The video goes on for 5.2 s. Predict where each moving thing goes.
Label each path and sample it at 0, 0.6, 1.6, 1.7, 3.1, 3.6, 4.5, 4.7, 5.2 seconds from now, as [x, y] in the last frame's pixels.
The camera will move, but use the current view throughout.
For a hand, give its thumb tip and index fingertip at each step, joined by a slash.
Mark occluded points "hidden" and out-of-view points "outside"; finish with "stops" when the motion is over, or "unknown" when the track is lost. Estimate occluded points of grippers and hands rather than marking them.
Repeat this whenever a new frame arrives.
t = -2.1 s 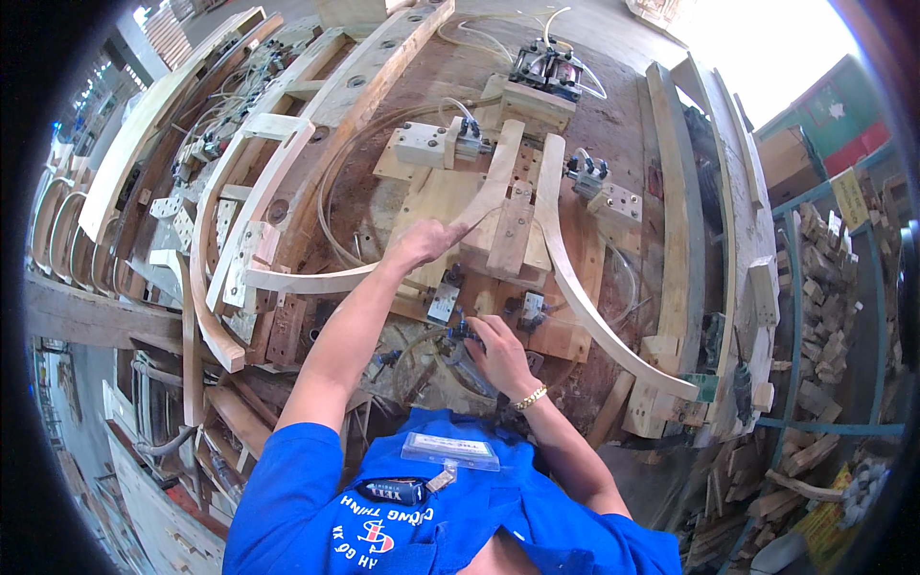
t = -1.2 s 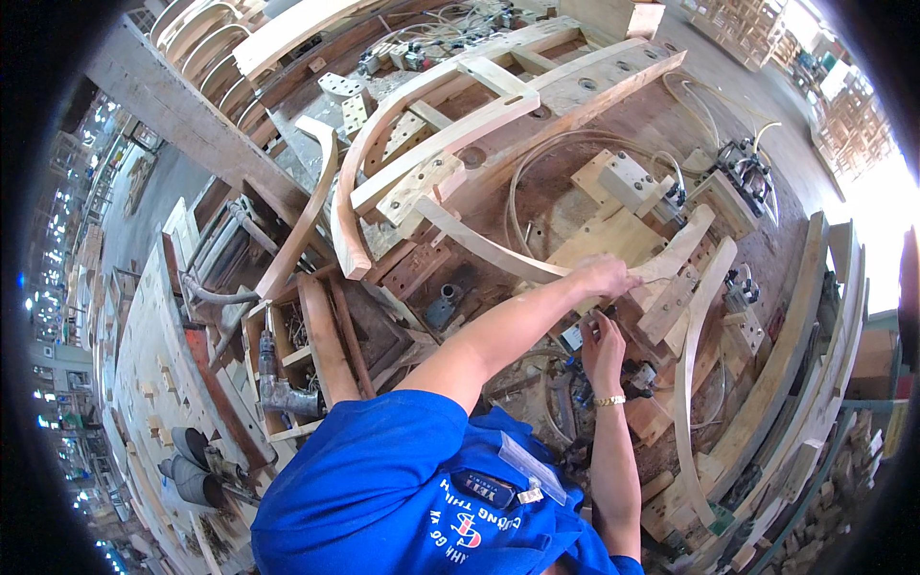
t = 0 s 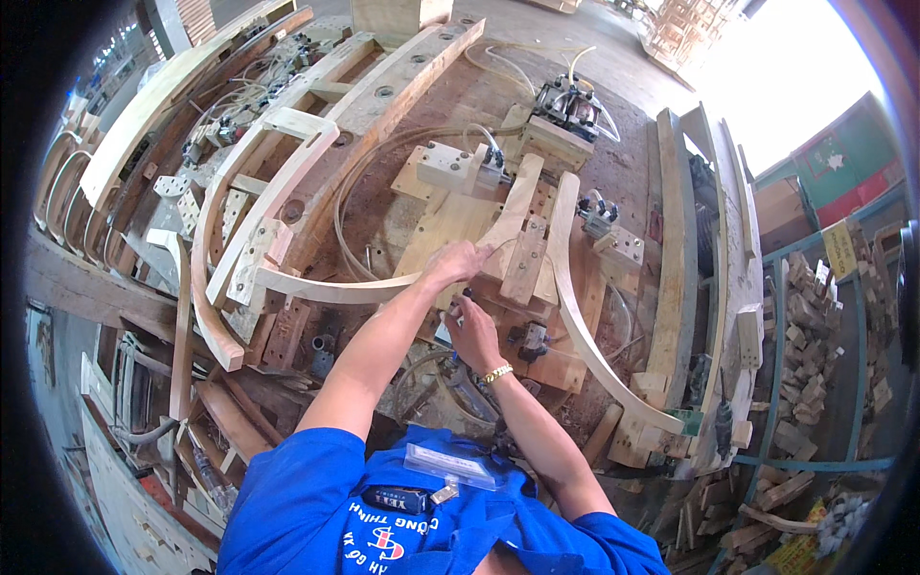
left hand: [495, 244]/[467, 266] [486, 242]/[459, 269] [496, 265]/[454, 279] stops
right hand: [446, 316]/[451, 300] [443, 296]/[454, 282] [451, 305]/[458, 304] [451, 305]/[458, 304] [454, 302]/[459, 294] [456, 286]/[457, 279] [453, 302]/[458, 296] [457, 291]/[461, 285] [453, 306]/[457, 292]

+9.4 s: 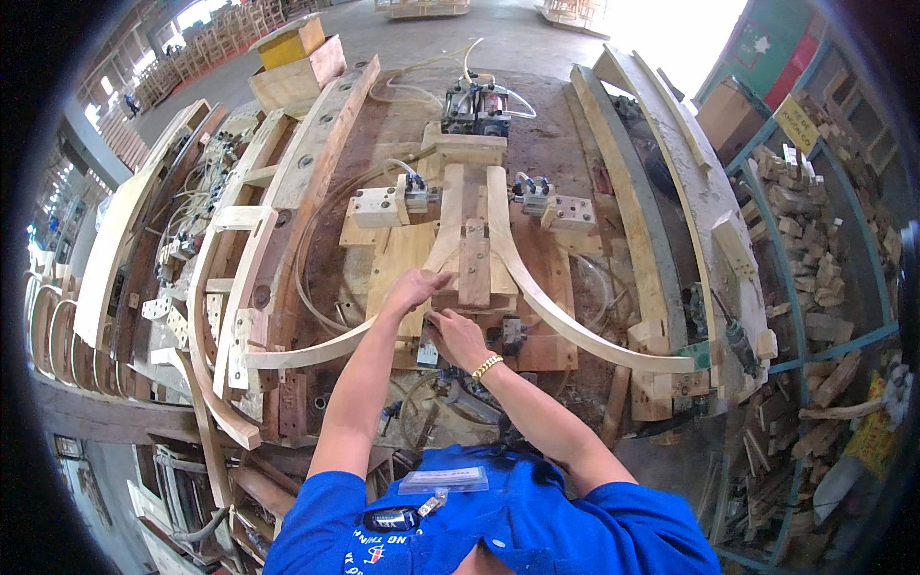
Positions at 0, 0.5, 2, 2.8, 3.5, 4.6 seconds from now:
curved light wooden piece: [431, 266] [432, 264] [418, 272] [430, 298] [427, 323] [427, 362]
curved light wooden piece: [523, 282] [523, 282] [523, 282] [523, 282] [532, 327] [528, 317]
left hand: [453, 273]/[436, 295] [453, 275]/[429, 299] [443, 276]/[423, 295] [445, 305]/[413, 314] [446, 326]/[410, 331] [445, 363]/[402, 368]
right hand: [428, 329]/[427, 315] [425, 328]/[427, 317] [525, 357]/[523, 346] [550, 380]/[553, 359] [565, 389]/[579, 382] [572, 389]/[584, 377]

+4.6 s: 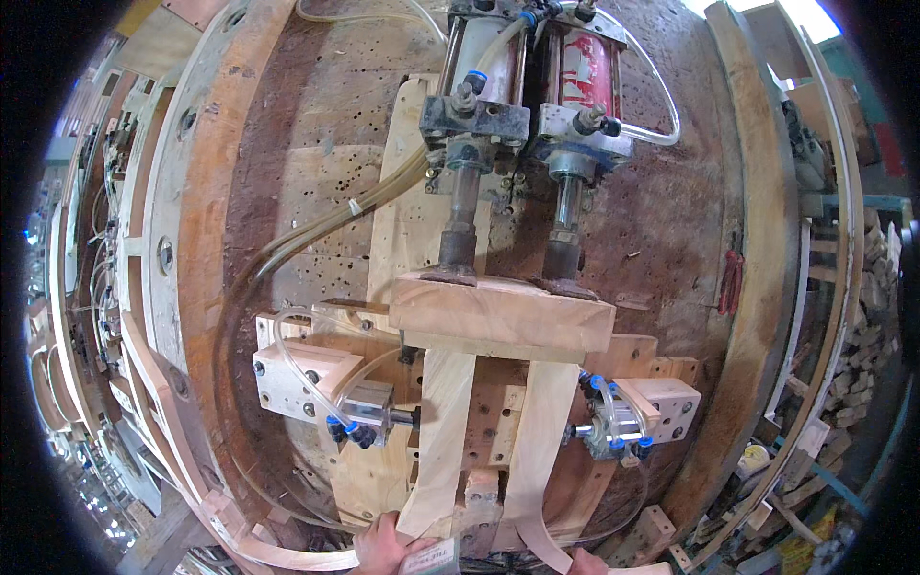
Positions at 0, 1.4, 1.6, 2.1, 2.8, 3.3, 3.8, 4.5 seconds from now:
curved light wooden piece: [414, 520] [417, 491] [413, 494] [413, 493] [402, 482] [404, 475] [412, 478] [418, 484]
curved light wooden piece: [533, 535] [538, 512] [542, 510] [541, 512] [534, 497] [531, 493] [540, 495] [533, 473]
left hand: [433, 543]/[387, 515] [436, 518]/[395, 498] [437, 516]/[396, 494] [437, 514]/[394, 492] [424, 506]/[389, 478] [425, 502]/[387, 476] [426, 504]/[391, 483] [469, 487]/[394, 454]
right hand: [557, 563]/[573, 560] [555, 548]/[573, 539] [559, 545]/[575, 537] [558, 545]/[576, 538] [562, 538]/[576, 532] [552, 542]/[574, 530] [556, 541]/[573, 524] [567, 518]/[566, 499]

